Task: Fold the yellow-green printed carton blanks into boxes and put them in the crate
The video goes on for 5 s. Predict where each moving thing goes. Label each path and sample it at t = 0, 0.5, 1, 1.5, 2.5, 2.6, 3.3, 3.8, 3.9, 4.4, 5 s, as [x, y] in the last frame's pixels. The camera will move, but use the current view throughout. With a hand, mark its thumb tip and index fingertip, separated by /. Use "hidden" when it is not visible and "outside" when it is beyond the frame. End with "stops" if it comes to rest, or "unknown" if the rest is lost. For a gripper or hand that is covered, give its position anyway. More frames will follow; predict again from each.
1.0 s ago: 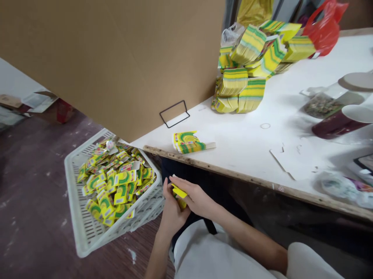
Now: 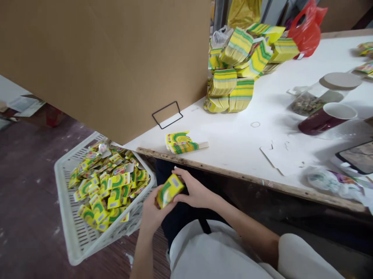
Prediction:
yellow-green printed carton: [170, 191] [135, 179] stops
yellow-green printed carton: [178, 139] [180, 139] [179, 139] [174, 139] [149, 202] [149, 203] [165, 185] [180, 201] [180, 197] [185, 206] [186, 197]
left hand: [170, 196]/[162, 184] [166, 190]/[155, 181] [181, 195]/[178, 185] [183, 193]/[179, 181] [133, 201]/[149, 192] [132, 205]/[147, 194] [154, 188]/[156, 182] [189, 207]/[180, 186] [191, 204]/[177, 184] [193, 212]/[179, 192] [190, 203]/[178, 186]
right hand: [174, 198]/[171, 175] [189, 144]/[192, 139] [188, 144]/[189, 138] [187, 147]/[186, 143] [161, 221]/[162, 203] [158, 225]/[158, 203] [177, 185]/[174, 187] [182, 199]/[175, 183] [183, 192]/[185, 165] [179, 200]/[175, 187] [193, 194]/[178, 178]

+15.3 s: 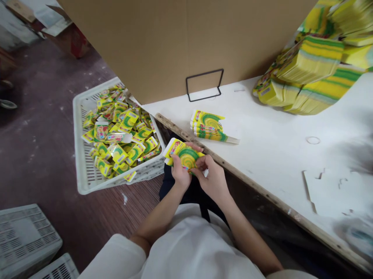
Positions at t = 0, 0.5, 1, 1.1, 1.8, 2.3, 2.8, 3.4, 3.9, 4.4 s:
yellow-green printed carton: [185, 155] [179, 158] [202, 157] [200, 167] [213, 171] [205, 170] [202, 172] hidden hidden hidden
yellow-green printed carton: [208, 120] [208, 120] [208, 120] [208, 120] [208, 120] [208, 120] [208, 120] [208, 123] [178, 158] [183, 156]
left hand: [173, 152]/[190, 146] [170, 152]/[186, 151] [177, 149]/[188, 146] [176, 156]/[191, 140] [211, 184]/[212, 157] [207, 178]/[205, 156] [202, 185]/[206, 164] [177, 154]/[175, 148] [176, 158]/[181, 142] unknown
right hand: [193, 169]/[198, 167] [186, 179]/[192, 167] [215, 163]/[207, 160] [219, 167]/[207, 166] [224, 165]/[198, 154] [208, 168]/[198, 152] [202, 181]/[198, 175] [217, 130]/[220, 128] [195, 169]/[197, 167] [187, 173]/[192, 161]

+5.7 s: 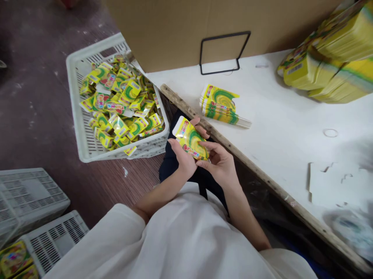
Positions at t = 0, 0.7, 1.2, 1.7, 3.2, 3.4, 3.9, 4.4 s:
yellow-green printed carton: [191, 139] [209, 137] [219, 148] [216, 144] hidden hidden hidden hidden
yellow-green printed carton: [221, 98] [221, 98] [221, 98] [221, 98] [188, 130] [178, 136] [209, 140] [219, 148]
left hand: [162, 138]/[197, 121] [192, 134]/[199, 132] [216, 165]/[217, 134] [206, 155]/[209, 129] [175, 133]/[190, 120] [157, 130]/[187, 129] [182, 137]/[195, 115] [218, 162]/[218, 132]
right hand: [195, 161]/[197, 144] [227, 146]/[219, 140] [224, 145]/[240, 120] [220, 146]/[218, 126] [200, 140]/[208, 136] [184, 160]/[194, 146] [225, 142]/[215, 143] [221, 141]/[214, 123]

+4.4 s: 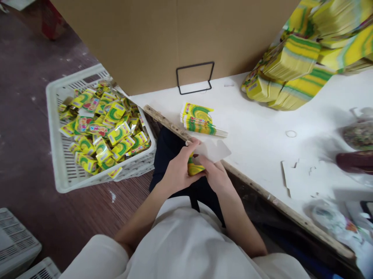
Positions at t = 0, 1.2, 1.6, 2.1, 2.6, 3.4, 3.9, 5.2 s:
yellow-green printed carton: [198, 113] [198, 113] [198, 113] [195, 115] [167, 152] [197, 155] [196, 158] hidden
left hand: [203, 173]/[199, 145] [192, 169]/[194, 152] [145, 138]/[153, 134] [175, 149]/[176, 135] [162, 152]/[170, 148] [198, 170]/[190, 144] [195, 173]/[195, 148] [168, 144]/[172, 141]
right hand: [200, 154]/[194, 137] [191, 169]/[191, 150] [209, 126]/[212, 119] [201, 130]/[207, 125] [177, 165]/[179, 154] [203, 154]/[208, 132] [186, 169]/[193, 136] [206, 123]/[209, 120]

